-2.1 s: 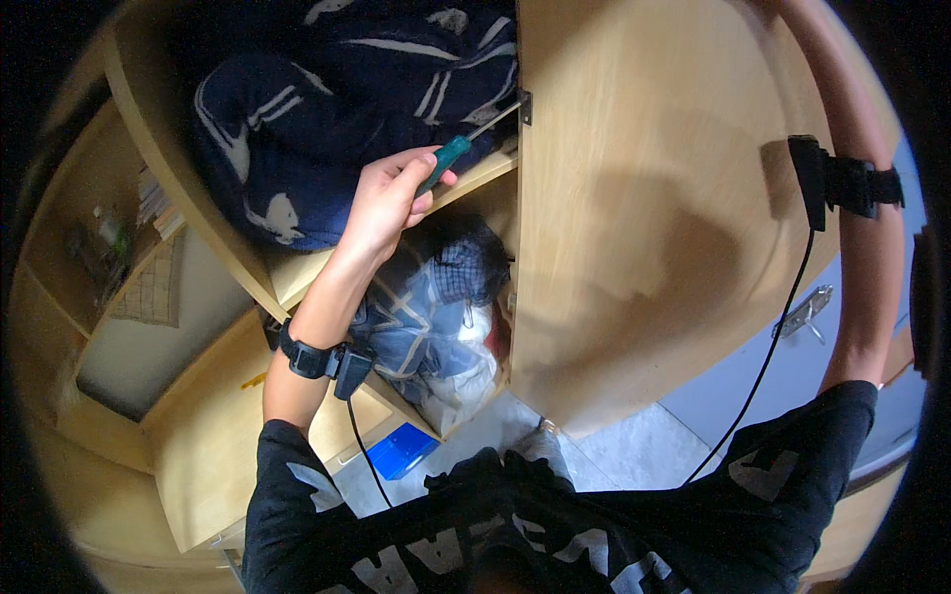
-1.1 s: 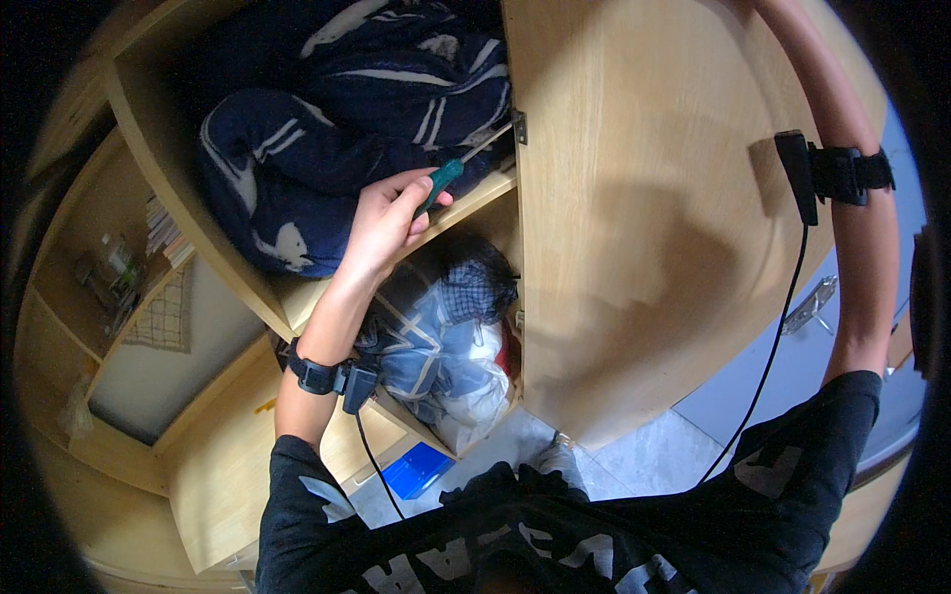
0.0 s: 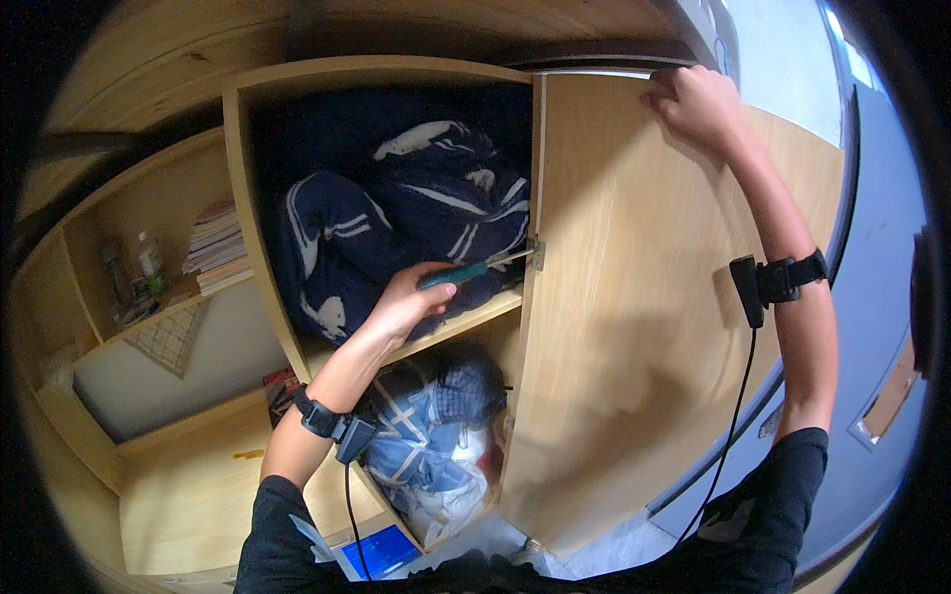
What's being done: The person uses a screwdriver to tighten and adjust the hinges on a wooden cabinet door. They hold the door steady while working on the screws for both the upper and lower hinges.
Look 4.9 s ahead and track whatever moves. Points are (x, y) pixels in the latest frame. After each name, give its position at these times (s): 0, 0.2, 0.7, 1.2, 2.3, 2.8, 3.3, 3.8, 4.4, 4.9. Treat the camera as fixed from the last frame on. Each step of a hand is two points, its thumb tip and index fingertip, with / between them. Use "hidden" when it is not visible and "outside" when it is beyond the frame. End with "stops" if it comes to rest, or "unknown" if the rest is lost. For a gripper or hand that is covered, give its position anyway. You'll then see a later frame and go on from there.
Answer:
left hand: (454, 279)/(454, 268) (440, 270)/(450, 283) (439, 257)/(452, 274) (448, 273)/(440, 258) (447, 270)/(445, 253) (448, 261)/(464, 270) (461, 273)/(461, 253) (451, 247)/(460, 258) (454, 247)/(460, 257) (475, 285)/(471, 261)
right hand: (652, 95)/(676, 95) (648, 92)/(673, 91) (649, 93)/(673, 89) (656, 100)/(677, 94) (647, 93)/(675, 93) (648, 96)/(662, 88) (653, 91)/(675, 83) (650, 89)/(676, 80) (655, 87)/(673, 70) (661, 85)/(668, 66)

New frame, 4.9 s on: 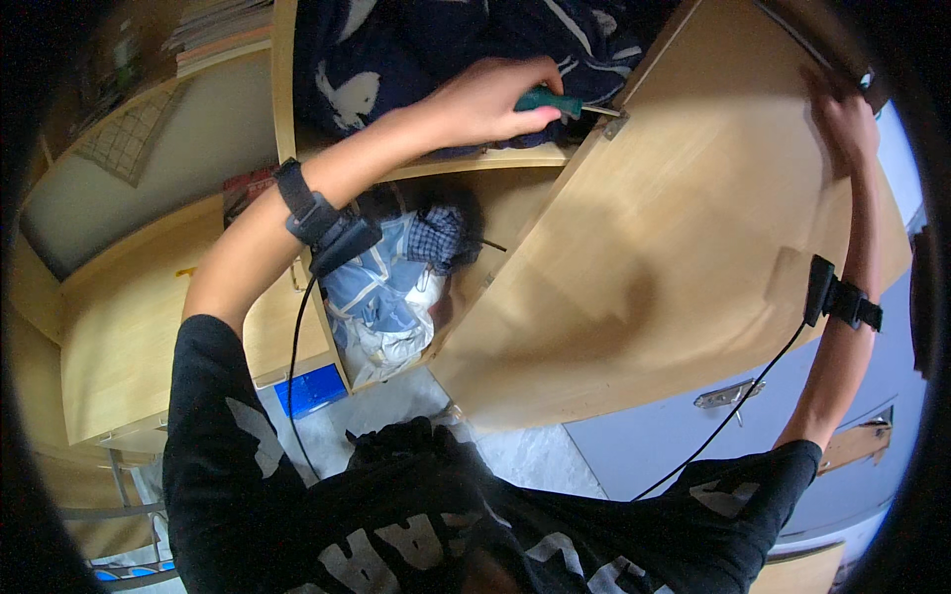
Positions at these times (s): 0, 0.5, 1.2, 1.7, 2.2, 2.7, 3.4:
left hand: (553, 118)/(557, 90) (541, 54)/(540, 82) (562, 93)/(572, 76) (547, 62)/(535, 109) (547, 94)/(548, 66) (545, 139)/(555, 113) (539, 76)/(543, 90)

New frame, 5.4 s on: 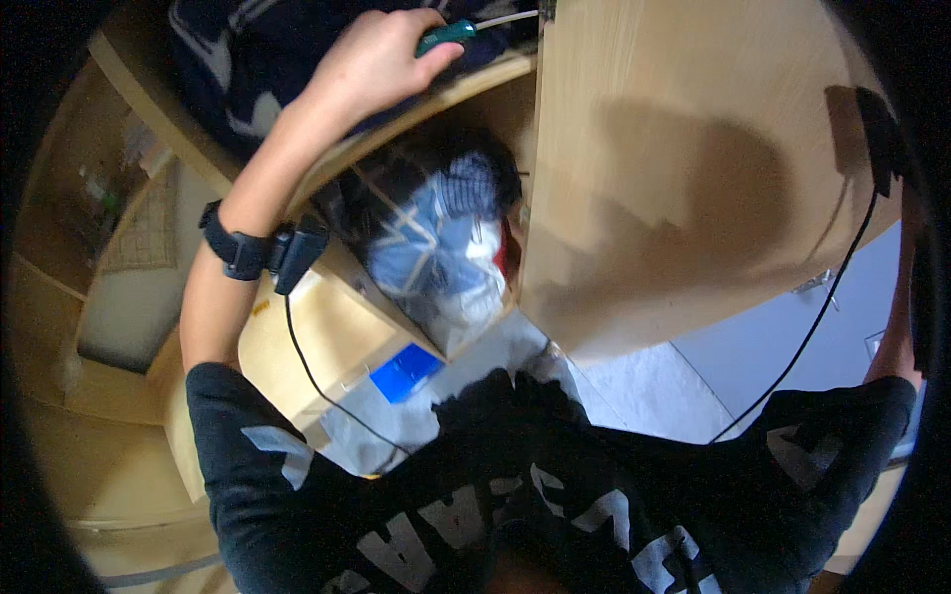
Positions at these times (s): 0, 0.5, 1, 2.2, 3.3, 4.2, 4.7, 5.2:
green-handled screwdriver: (462, 30) (411, 185) (578, 159) (595, 271) (602, 287) stops
left hand: (460, 49)/(441, 31) (396, 211)/(416, 209) (476, 145)/(463, 152) (520, 206)/(521, 210) (528, 219)/(530, 225) (530, 225)/(531, 231) stops

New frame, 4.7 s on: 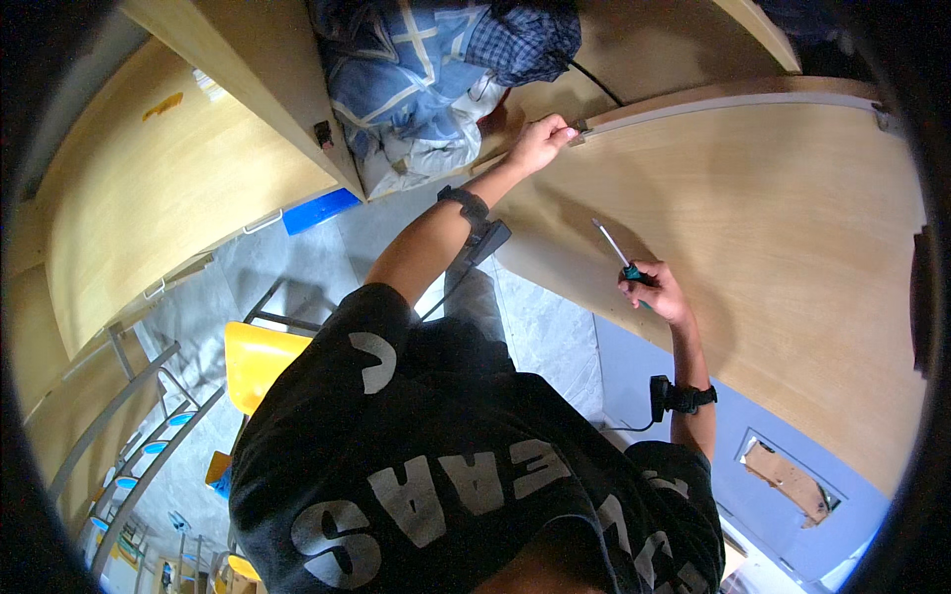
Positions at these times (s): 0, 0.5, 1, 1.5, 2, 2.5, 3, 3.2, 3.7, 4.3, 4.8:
green-handled screwdriver: (630, 270) (628, 267) (626, 266) (600, 229) (585, 211) (585, 211) (571, 213) (570, 212) (551, 210) (536, 202) (529, 186)
left hand: (574, 131)/(566, 135) (578, 137)/(567, 140) (578, 138)/(568, 142) (568, 130)/(569, 137) (562, 125)/(568, 135) (565, 128)/(572, 137) (571, 135)/(579, 137) (568, 133)/(574, 132) (569, 147)/(568, 149) (577, 148)/(578, 153) (573, 146)/(567, 149)
right hand: (631, 288)/(626, 287) (629, 284)/(626, 285) (629, 283)/(624, 283) (600, 230)/(594, 243) (589, 200)/(580, 222) (587, 197)/(577, 220) (573, 198)/(565, 215) (572, 198)/(562, 215) (555, 202)/(537, 214) (549, 191)/(524, 198) (523, 187)/(509, 188)

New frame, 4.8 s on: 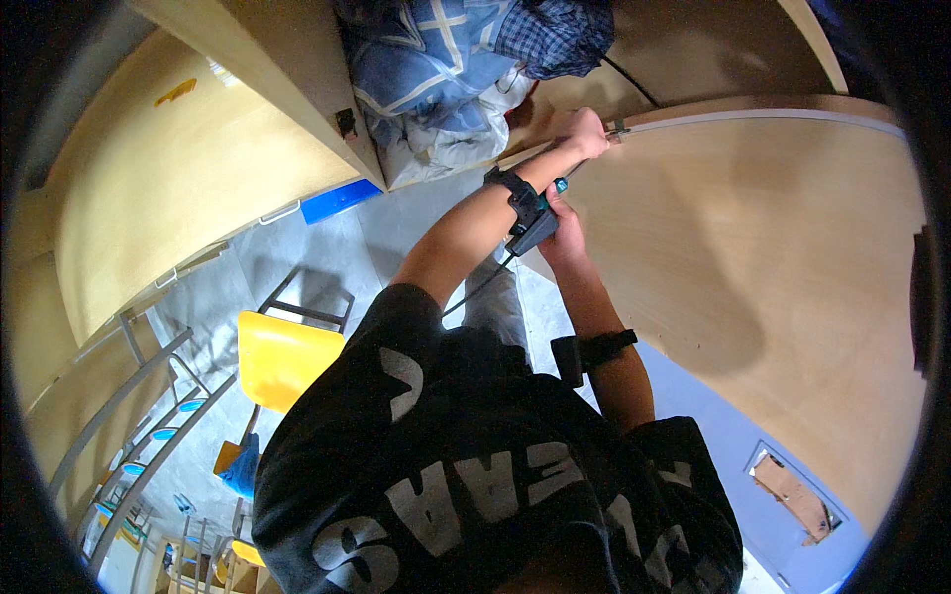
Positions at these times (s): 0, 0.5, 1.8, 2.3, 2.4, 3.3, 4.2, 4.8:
green-handled screwdriver: (560, 184) (558, 185) (524, 140) (519, 130) (518, 129) (523, 131) (527, 141) (546, 151)
light wooden cabinet door: (773, 275) (773, 275) (764, 269) (755, 298) (754, 298) (752, 291) (743, 276) (735, 269)
left hand: (605, 145)/(599, 148) (583, 145)/(580, 151) (509, 141)/(515, 139) (505, 130)/(507, 124) (504, 128)/(506, 122) (507, 128)/(506, 126) (516, 151)/(507, 156) (543, 145)/(536, 164)
right hand: (555, 185)/(539, 185) (558, 189)/(548, 183) (663, 332)/(649, 347) (707, 363)/(709, 360) stops

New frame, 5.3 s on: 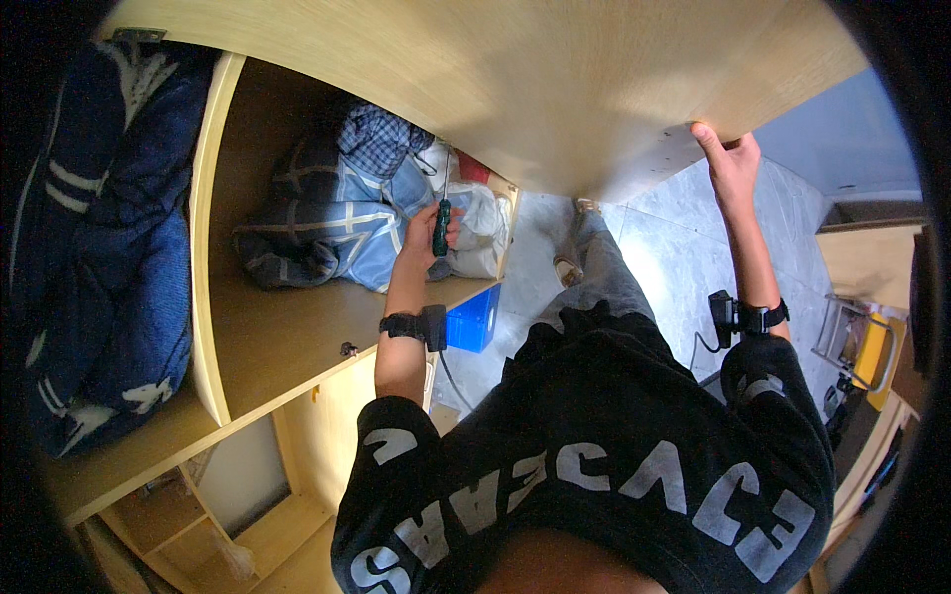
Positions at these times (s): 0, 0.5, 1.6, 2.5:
light wooden cabinet door: (580, 55) (583, 56) (586, 48) (606, 65)
left hand: (440, 202)/(456, 212) (459, 203)/(467, 208) (458, 199)/(462, 206) (463, 187)/(471, 193)
right hand: (695, 121)/(705, 116) (694, 123)/(705, 114) (697, 122)/(705, 113) (462, 249)/(478, 235)

